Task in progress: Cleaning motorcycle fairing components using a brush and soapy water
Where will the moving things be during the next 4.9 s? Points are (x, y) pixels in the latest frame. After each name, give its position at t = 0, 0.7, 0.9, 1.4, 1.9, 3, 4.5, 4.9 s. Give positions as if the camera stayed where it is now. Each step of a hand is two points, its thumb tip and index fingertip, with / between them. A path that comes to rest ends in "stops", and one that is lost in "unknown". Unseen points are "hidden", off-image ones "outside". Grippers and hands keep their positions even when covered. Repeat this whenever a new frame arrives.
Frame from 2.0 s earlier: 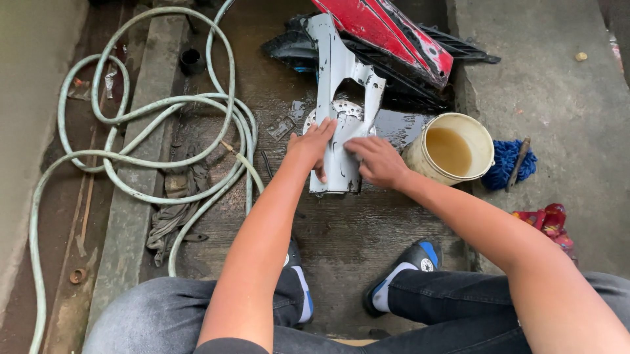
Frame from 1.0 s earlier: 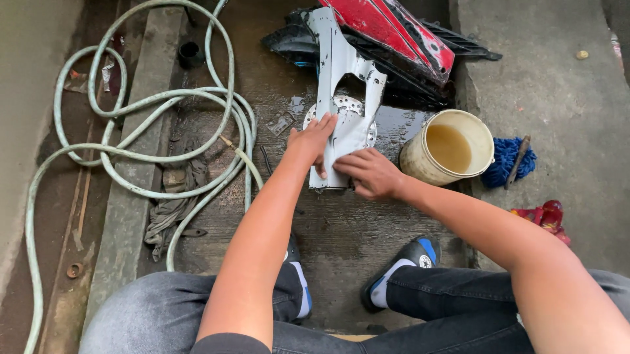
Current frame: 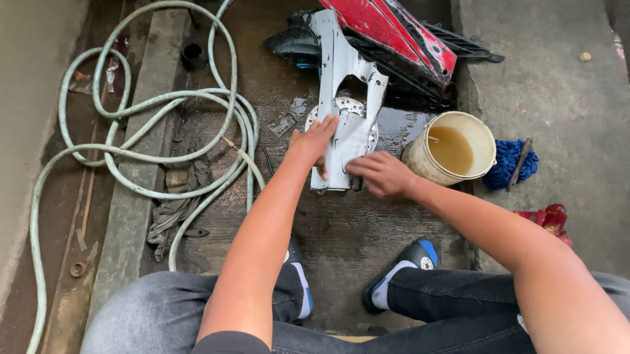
white motorcycle fairing panel: (345, 106) (343, 111) (343, 110) (329, 132) (342, 125) stops
folded reddish-brown sandpaper: (355, 182) (384, 126) (370, 110) (349, 104) (339, 168) (345, 171) (342, 178) (342, 178)
left hand: (326, 182)/(337, 118) (338, 151)/(331, 125) (343, 144)/(334, 129) (340, 110)/(340, 113) (343, 195)/(342, 149) (350, 196)/(353, 153) (347, 193)/(357, 155) (346, 196)/(356, 156)
right hand: (368, 178)/(346, 167) (379, 118)/(370, 107) (374, 116)/(366, 106) (419, 106)/(409, 109) (447, 168)/(454, 170) (458, 173)/(450, 181) (423, 140)/(422, 142) (440, 157)/(434, 165)

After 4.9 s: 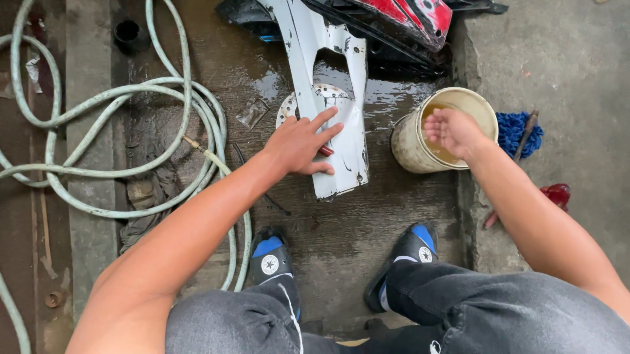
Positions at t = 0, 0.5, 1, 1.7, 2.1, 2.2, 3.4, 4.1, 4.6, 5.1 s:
white motorcycle fairing panel: (323, 92) (324, 93) (328, 89) (343, 70) (343, 70) (343, 70) (343, 70) (329, 79) stops
folded reddish-brown sandpaper: (325, 150) (322, 152) (320, 148) (327, 102) (352, 115) (355, 117) (338, 71) (361, 126) hidden hidden
left hand: (332, 172)/(341, 122) (331, 173)/(327, 114) (331, 170)/(325, 108) (338, 112)/(339, 109) (368, 119)/(354, 108) (371, 121)/(356, 111) (347, 67)/(333, 64) (346, 162)/(317, 110) (345, 172)/(319, 111) (344, 171)/(318, 111)
right hand: (437, 108)/(429, 118) (432, 103)/(428, 104) (382, 100)/(369, 108) (344, 106)/(334, 105) (401, 88)/(391, 98) (465, 78)/(454, 91) (330, 85)/(341, 41) (376, 125)/(354, 121) (354, 114)/(346, 110) (341, 141)/(329, 137)

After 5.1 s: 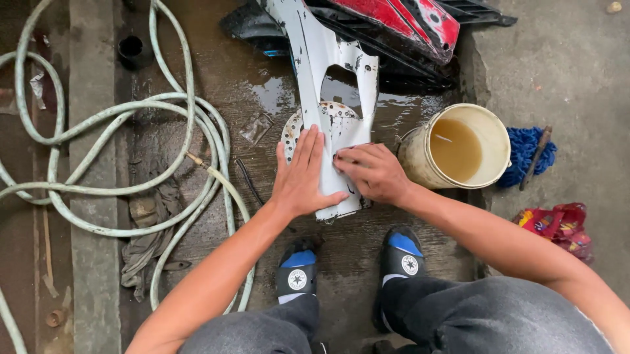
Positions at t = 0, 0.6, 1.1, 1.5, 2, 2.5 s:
right hand: (344, 166)/(332, 163) (347, 168)/(336, 166) (340, 132)/(331, 129) (343, 147)/(333, 146) (360, 135)/(354, 134) (356, 154)/(349, 157)

